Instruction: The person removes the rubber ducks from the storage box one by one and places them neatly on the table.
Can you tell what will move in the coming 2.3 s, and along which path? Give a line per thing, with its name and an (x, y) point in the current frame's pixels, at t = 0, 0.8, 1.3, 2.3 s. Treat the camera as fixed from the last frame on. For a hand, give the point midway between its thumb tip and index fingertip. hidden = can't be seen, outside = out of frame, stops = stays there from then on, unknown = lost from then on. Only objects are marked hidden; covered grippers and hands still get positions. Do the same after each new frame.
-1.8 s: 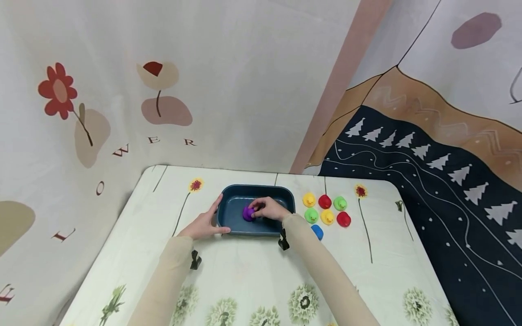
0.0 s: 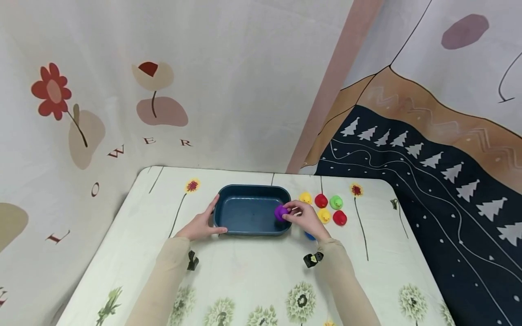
purple rubber duck: (281, 214) (308, 218) (322, 227) (328, 232)
right hand: (276, 212) (303, 218) (318, 225) (326, 233)

